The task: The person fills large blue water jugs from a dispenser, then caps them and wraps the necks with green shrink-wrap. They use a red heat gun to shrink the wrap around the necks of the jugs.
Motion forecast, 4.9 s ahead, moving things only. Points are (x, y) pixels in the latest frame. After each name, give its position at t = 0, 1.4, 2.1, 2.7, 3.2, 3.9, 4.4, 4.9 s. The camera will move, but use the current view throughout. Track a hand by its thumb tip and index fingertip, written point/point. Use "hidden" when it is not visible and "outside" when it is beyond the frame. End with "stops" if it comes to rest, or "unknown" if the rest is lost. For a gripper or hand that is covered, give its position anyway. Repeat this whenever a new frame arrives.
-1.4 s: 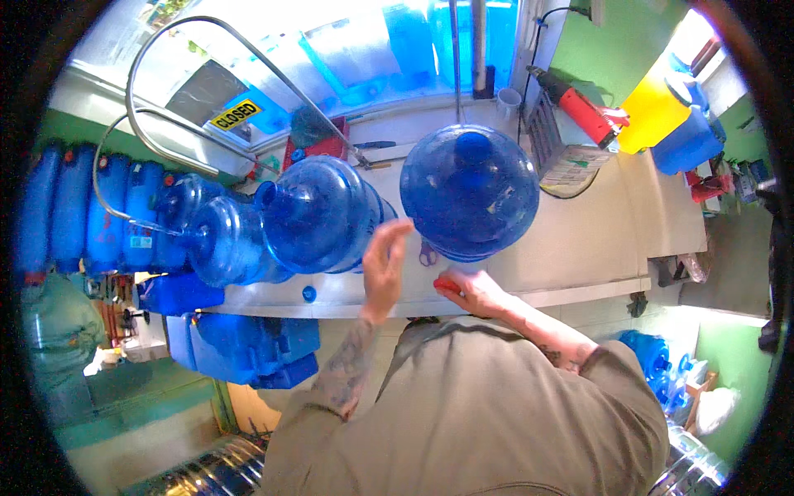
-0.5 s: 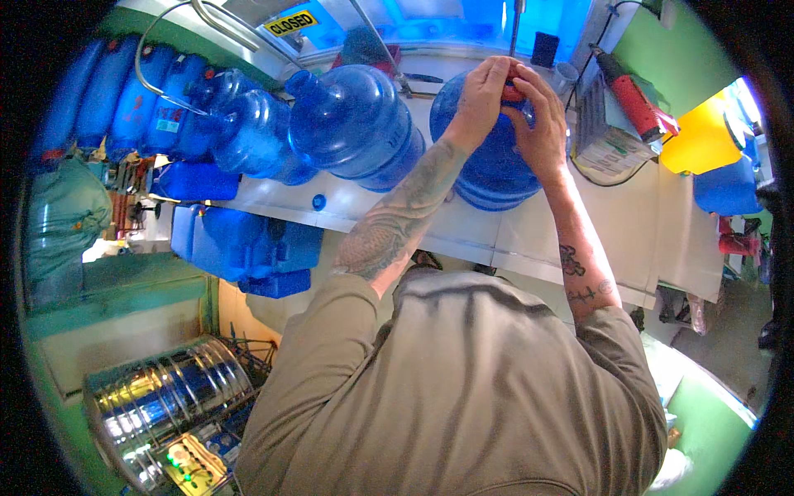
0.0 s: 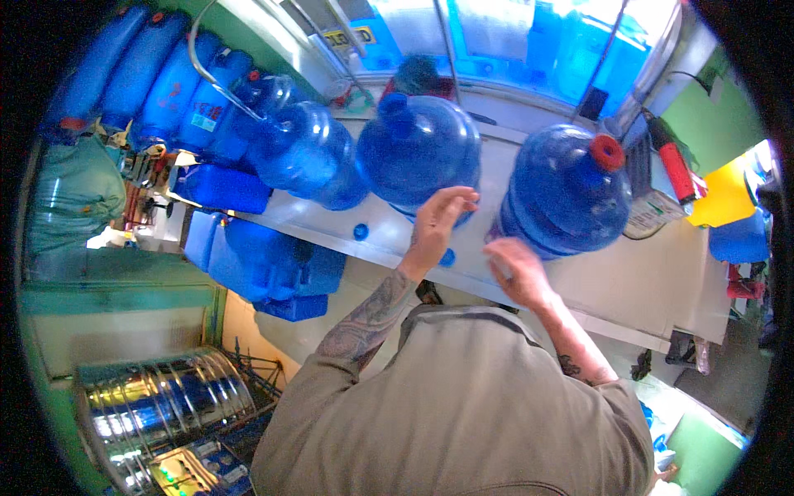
blue jug cap: (447, 258) (398, 98) (399, 109) stops
blue jug cap: (361, 232) hidden hidden hidden (356, 230) (344, 231) (226, 154) (233, 126)
purple-handled scissors: (494, 233) (494, 233) (513, 259) (529, 283) (506, 262) stops
left hand: (462, 201)/(472, 190) (406, 89)/(428, 94) (391, 94)/(419, 95) (406, 132)/(398, 112) (379, 253)/(379, 230) (361, 246)/(359, 236) (237, 168)/(246, 156) (250, 142)/(261, 128)
right hand: (497, 264)/(489, 249) (410, 136)/(411, 105) (471, 209)/(491, 191) (529, 294)/(522, 282) (448, 263)/(447, 254) (363, 103)/(377, 104) (393, 138)/(407, 128) (403, 137)/(414, 130)

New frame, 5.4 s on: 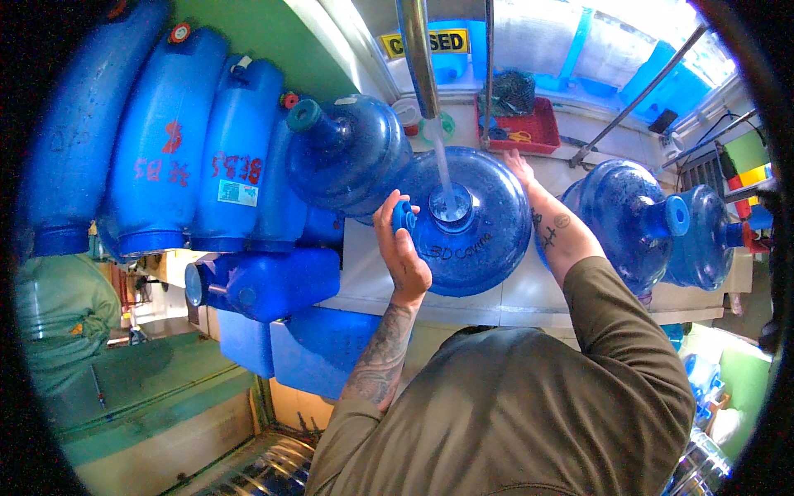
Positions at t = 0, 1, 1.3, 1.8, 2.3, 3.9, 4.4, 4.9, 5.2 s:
blue jug cap: (403, 218) (405, 216) (403, 215) (407, 217) (402, 218) (404, 222) (454, 202) (450, 201) (442, 195)
left hand: (400, 230)/(397, 195) (404, 227)/(399, 190) (402, 225)/(388, 192) (403, 227)/(386, 197) (403, 230)/(388, 201) (395, 241)/(395, 205) (465, 205)/(460, 180) (427, 193)/(441, 171) (407, 179)/(423, 164)
right hand: (495, 169)/(502, 154) (493, 170)/(504, 149) (505, 210)/(515, 197) (483, 162)/(496, 147) (494, 175)/(500, 157) (489, 176)/(494, 164) (493, 190)/(489, 154) (452, 228)/(452, 200) (448, 230)/(444, 197)

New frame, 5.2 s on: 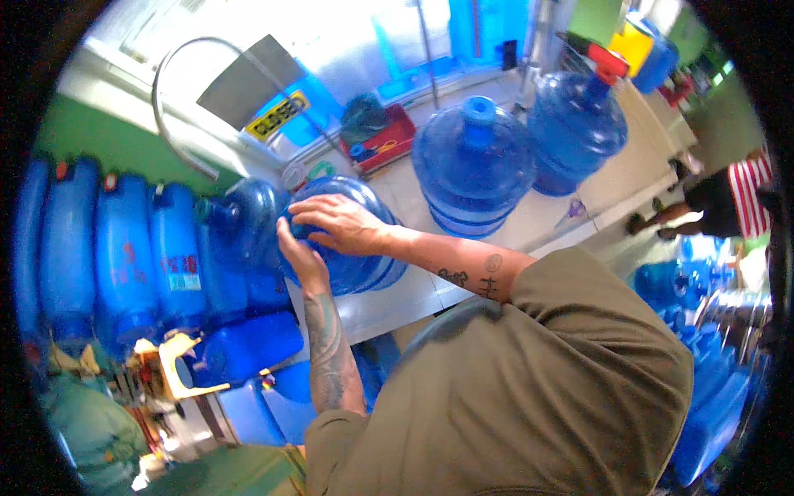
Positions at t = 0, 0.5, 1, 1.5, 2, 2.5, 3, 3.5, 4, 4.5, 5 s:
blue jug cap: (294, 219) (336, 201) stops
small clear plastic drawer: hidden hidden (616, 106) (616, 106) (616, 106) (603, 115) (601, 119) (601, 119) (601, 119) (615, 111) (604, 120)
left hand: (278, 223)/(291, 208) (300, 199)/(334, 200) (462, 153)/(443, 142) (471, 145)/(434, 153) (459, 152)/(432, 165) (441, 176)/(419, 179) (463, 156)/(441, 167) (458, 156)/(437, 163) (458, 156)/(429, 164) (466, 150)/(432, 159) (468, 149)/(438, 155)
right hand: (315, 242)/(295, 220) (581, 78)/(616, 72) (574, 80)/(582, 73) (588, 110)/(588, 85) (595, 134)/(593, 123) (604, 144)/(597, 131) (595, 124)/(597, 118) (601, 123)/(600, 120) (610, 122)/(602, 106) (625, 133)/(616, 114) (615, 138)/(612, 139)

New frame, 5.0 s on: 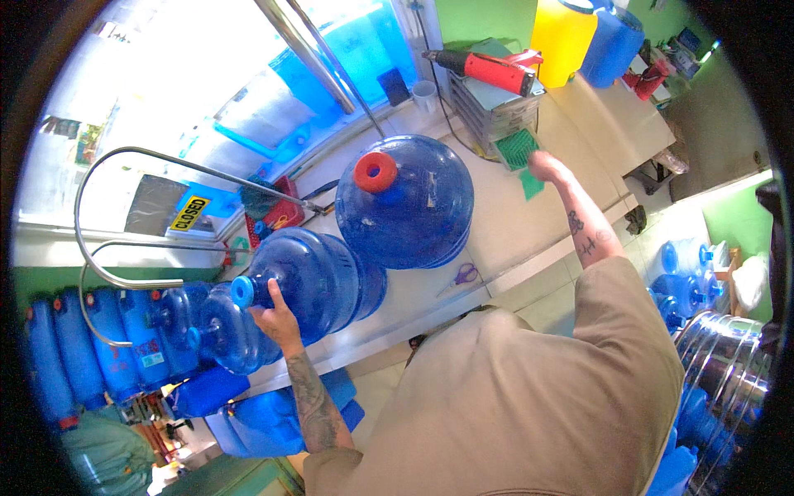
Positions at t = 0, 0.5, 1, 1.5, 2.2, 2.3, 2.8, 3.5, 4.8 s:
green shrink-wrap sleeve: (531, 184) (533, 174) (517, 153) (492, 172) (236, 349) (223, 365) (214, 388) (203, 346) (214, 372)
green shrink-wrap sleeve: hidden hidden hidden (530, 206) (283, 353) (257, 362) (237, 372) (235, 346) (243, 369)
left hand: (271, 281)/(257, 284) (270, 283)/(257, 284) (269, 287)/(258, 287) (241, 321)/(216, 316) (244, 343)/(238, 337) (235, 354)/(231, 347) (215, 367)/(216, 365) (213, 342)/(205, 331) (222, 353)/(219, 345)
right hand: (536, 168)/(533, 169) (526, 154)/(528, 154) (517, 149)/(520, 150) (516, 183)/(510, 187) (261, 338)/(255, 312) (233, 346)/(225, 318) (217, 368)/(219, 360) (212, 323)/(213, 316) (221, 356)/(221, 346)

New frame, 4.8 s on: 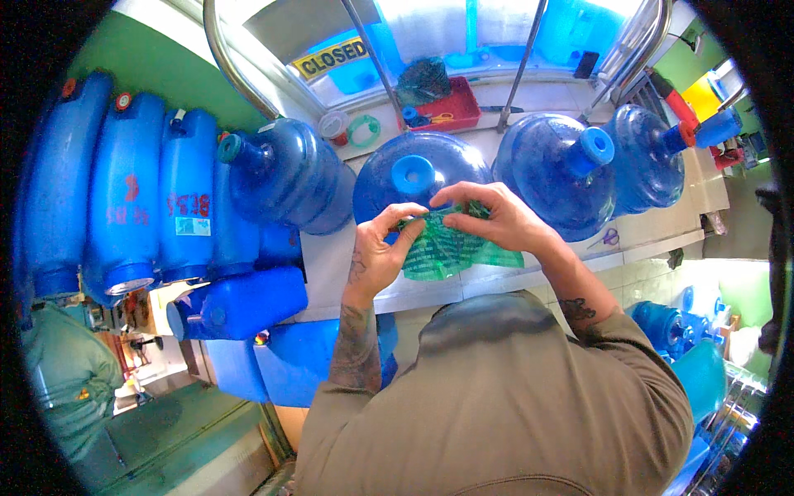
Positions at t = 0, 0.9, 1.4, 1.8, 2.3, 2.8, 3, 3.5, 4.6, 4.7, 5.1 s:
green shrink-wrap sleeve: (437, 248) (423, 190) (414, 178) stops
green shrink-wrap sleeve: (499, 253) (472, 207) (472, 212) (512, 226) (545, 234) (602, 218) (599, 238) (609, 194) (615, 221) (606, 223) (599, 208)
left hand: (422, 226)/(423, 212) (420, 225)/(407, 183) (431, 208)/(409, 153) (430, 210)/(404, 182) (495, 208)/(488, 189) (563, 190)/(565, 183) (580, 190)/(580, 183) (567, 152)/(579, 144) (572, 179)/(574, 179) (569, 179)/(571, 181) (568, 167)/(572, 167)
right hand: (448, 224)/(442, 210) (454, 179)/(442, 164) (444, 200)/(443, 169) (485, 171)/(479, 160) (528, 203)/(528, 193) (599, 213)/(604, 173) (592, 208)/(587, 175) (616, 168)/(604, 155) (599, 193)/(600, 165) (601, 191)/(599, 167) (597, 189)/(590, 164)

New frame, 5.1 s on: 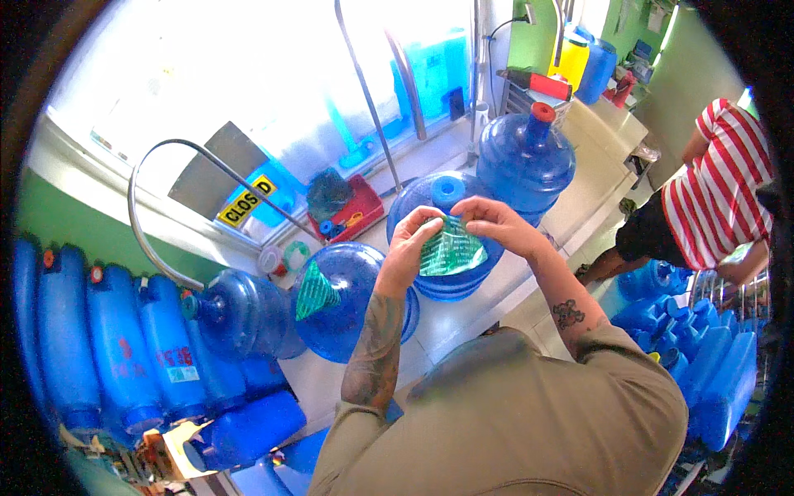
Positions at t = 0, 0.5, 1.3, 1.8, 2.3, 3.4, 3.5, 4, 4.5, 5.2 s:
green shrink-wrap sleeve: (450, 248) (446, 181) (447, 190) (445, 190) (437, 193) (400, 196) (408, 194) (456, 164) stops
green shrink-wrap sleeve: hidden hidden hidden hidden hidden (553, 147) (555, 146) (568, 136) (570, 152) (532, 121)
left hand: (437, 221)/(442, 219) (447, 212)/(440, 192) (471, 199)/(455, 173) (466, 196)/(449, 173) (445, 200)/(417, 191) (413, 192)/(392, 197) (419, 190)/(398, 196) (554, 137)/(546, 131) (552, 137)/(548, 135) (532, 139)/(518, 116)
right hand: (469, 224)/(456, 207) (458, 207)/(450, 189) unknown

